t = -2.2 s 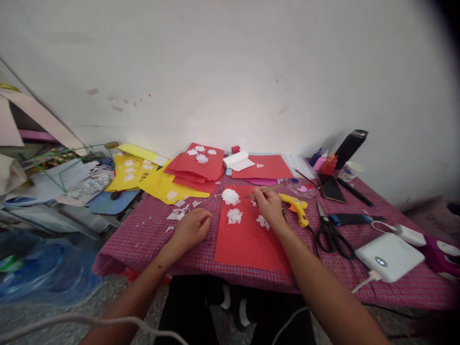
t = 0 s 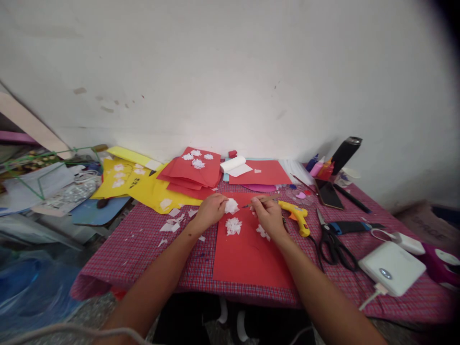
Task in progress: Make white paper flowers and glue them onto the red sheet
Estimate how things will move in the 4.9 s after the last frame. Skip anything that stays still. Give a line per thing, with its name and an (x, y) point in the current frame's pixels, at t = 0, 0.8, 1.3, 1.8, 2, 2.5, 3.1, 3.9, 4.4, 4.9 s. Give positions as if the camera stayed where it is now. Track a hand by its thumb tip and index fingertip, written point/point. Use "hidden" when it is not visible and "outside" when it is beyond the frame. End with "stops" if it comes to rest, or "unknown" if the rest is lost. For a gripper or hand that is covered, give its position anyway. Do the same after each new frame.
thin wooden-handled craft tool: (258, 204) (250, 209) (251, 210) (253, 209) (252, 210) (255, 204) stops
small white paper piece: hidden (231, 201) (225, 196) (230, 197) (231, 198) (234, 200) (235, 202) (238, 207) stops
left hand: (226, 202)/(229, 204) (226, 202)/(230, 201) (222, 192)/(223, 190) (229, 196)/(229, 197) (229, 196)/(230, 197) (231, 200)/(232, 195) (235, 202)/(234, 200) (238, 206)/(239, 206) stops
right hand: (255, 199)/(252, 204) (245, 208)/(238, 206) (243, 209)/(236, 205) (247, 208)/(241, 204) (245, 209)/(239, 205) (251, 202)/(246, 202) stops

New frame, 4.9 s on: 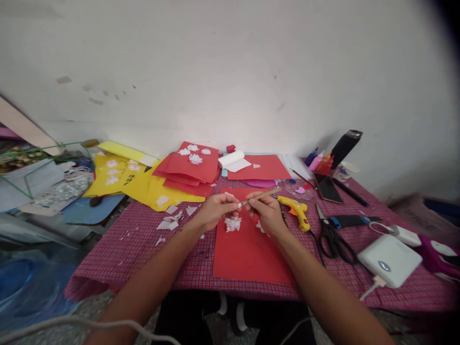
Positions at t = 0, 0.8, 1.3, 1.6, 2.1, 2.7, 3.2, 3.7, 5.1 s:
thin wooden-handled craft tool: (257, 197) (266, 193) (265, 195) (263, 194) (262, 195) (259, 198) (253, 203) stops
small white paper piece: (239, 205) (212, 233) (206, 244) stops
small white paper piece: hidden hidden hidden hidden hidden (229, 197) (229, 206) (230, 205) (234, 211)
left hand: (239, 206)/(238, 205) (208, 231)/(213, 232) (209, 211)/(213, 210) (221, 200)/(225, 197) (222, 199)/(225, 201) (226, 199)/(226, 202) (228, 204)/(225, 205) (226, 202)/(227, 203) (234, 214)/(235, 204)
right hand: (251, 200)/(248, 199) (259, 196)/(257, 194) (257, 196)/(256, 195) (257, 196)/(256, 196) (256, 196)/(255, 195) (256, 199)/(253, 196) (249, 205)/(245, 201) (247, 205)/(243, 201) (247, 206)/(245, 205)

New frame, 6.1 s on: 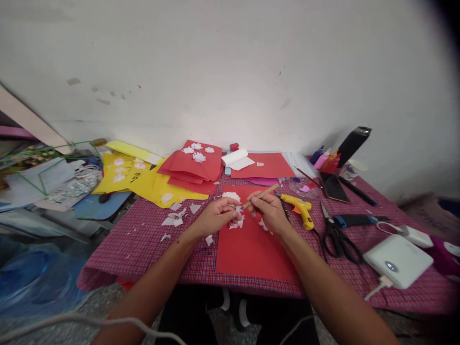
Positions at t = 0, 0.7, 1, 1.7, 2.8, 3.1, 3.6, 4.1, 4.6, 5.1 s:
small white paper piece: (239, 210) (240, 210) (239, 211) hidden (216, 233) stops
left hand: (239, 213)/(240, 206) (241, 215)/(243, 208) (240, 215)/(242, 209) (229, 205)/(229, 197) (224, 201)/(227, 199) (232, 201)/(230, 201) (227, 191)/(227, 197) (227, 193)/(225, 194) (231, 199)/(232, 197) (230, 201)/(233, 196)
right hand: (253, 198)/(249, 200) (246, 202)/(246, 210) (248, 200)/(244, 207) (261, 190)/(257, 195) (260, 192)/(256, 194) (258, 195)/(253, 199) (256, 195)/(251, 194) (256, 200)/(249, 194) (247, 206)/(240, 201) (246, 207)/(241, 202)

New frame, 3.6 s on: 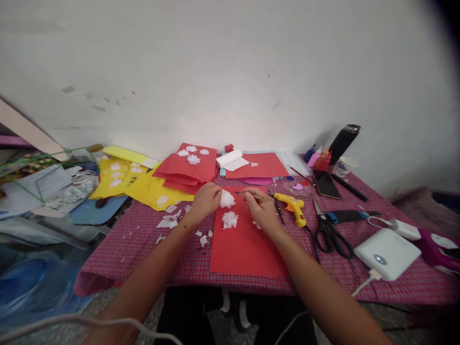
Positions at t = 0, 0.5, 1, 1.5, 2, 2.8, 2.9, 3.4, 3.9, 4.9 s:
thin wooden-handled craft tool: (254, 195) (251, 199) (245, 204) (245, 204) (251, 198) stops
small white paper piece: hidden (219, 193) (224, 196) (225, 198) (227, 203) (230, 209) stops
left hand: (221, 192)/(221, 197) (220, 194)/(218, 195) (224, 200)/(226, 198) (223, 201)/(226, 196) (227, 204)/(229, 196) (232, 210)/(234, 204) (232, 209)/(234, 204) (233, 211)/(236, 203) (233, 212)/(237, 205) (234, 214)/(239, 212)
right hand: (248, 194)/(243, 194) (247, 199)/(241, 194) (239, 206)/(233, 201) (238, 206)/(233, 202) (244, 197)/(240, 199) (241, 198)/(238, 200) (241, 200)/(239, 200) (241, 203)/(241, 203) (240, 202)/(238, 201) (243, 196)/(240, 204)

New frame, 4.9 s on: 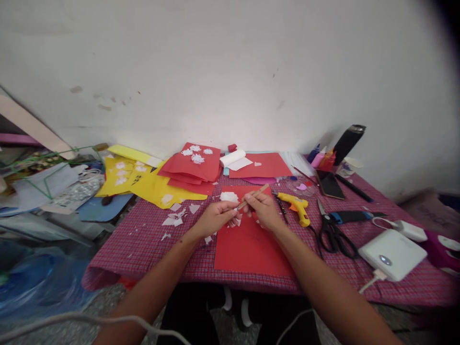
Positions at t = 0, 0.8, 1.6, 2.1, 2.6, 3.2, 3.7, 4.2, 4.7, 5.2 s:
thin wooden-handled craft tool: (252, 196) (262, 192) (258, 194) (261, 193) (266, 192) (264, 191) (259, 196) (250, 199) (252, 196) (254, 196)
small white paper piece: (236, 210) (212, 227) (212, 227) (212, 227) (212, 227) (212, 227) (212, 227) (212, 227) hidden hidden
small white paper piece: hidden hidden hidden hidden hidden hidden (225, 189) (228, 193) (231, 197) (234, 200)
left hand: (239, 213)/(243, 211) (202, 226)/(212, 219) (202, 219)/(204, 221) (188, 213)/(186, 215) (234, 207)/(236, 202) (233, 197)/(232, 202) (226, 189)/(224, 188) (228, 194)/(229, 194) (229, 200)/(231, 193) (233, 200)/(236, 197)
right hand: (247, 195)/(245, 203) (255, 190)/(253, 197) (254, 191)/(253, 199) (255, 190)/(254, 196) (261, 187)/(258, 194) (259, 187)/(256, 194) (254, 194)/(249, 192) (245, 199)/(241, 197) stops

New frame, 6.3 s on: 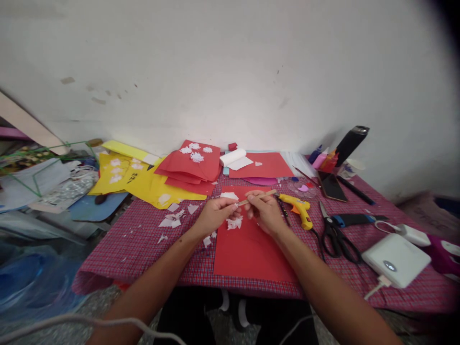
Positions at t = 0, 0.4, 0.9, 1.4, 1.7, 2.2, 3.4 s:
thin wooden-handled craft tool: (256, 198) (256, 197) (254, 198) (257, 198) (258, 196) (265, 193) (262, 203)
small white paper piece: (237, 205) (238, 205) (233, 209) (210, 230) stops
left hand: (238, 206)/(240, 205) (238, 207)/(240, 206) (231, 212)/(232, 214) (203, 235)/(211, 228) (194, 219)/(200, 224) (225, 197)/(231, 196) (225, 188)/(226, 187)
right hand: (250, 197)/(247, 197) (247, 197)/(247, 204) (247, 200)/(245, 206) (251, 197)/(249, 203) (254, 194)/(253, 200) (260, 191)/(258, 196) (254, 196)/(252, 191)

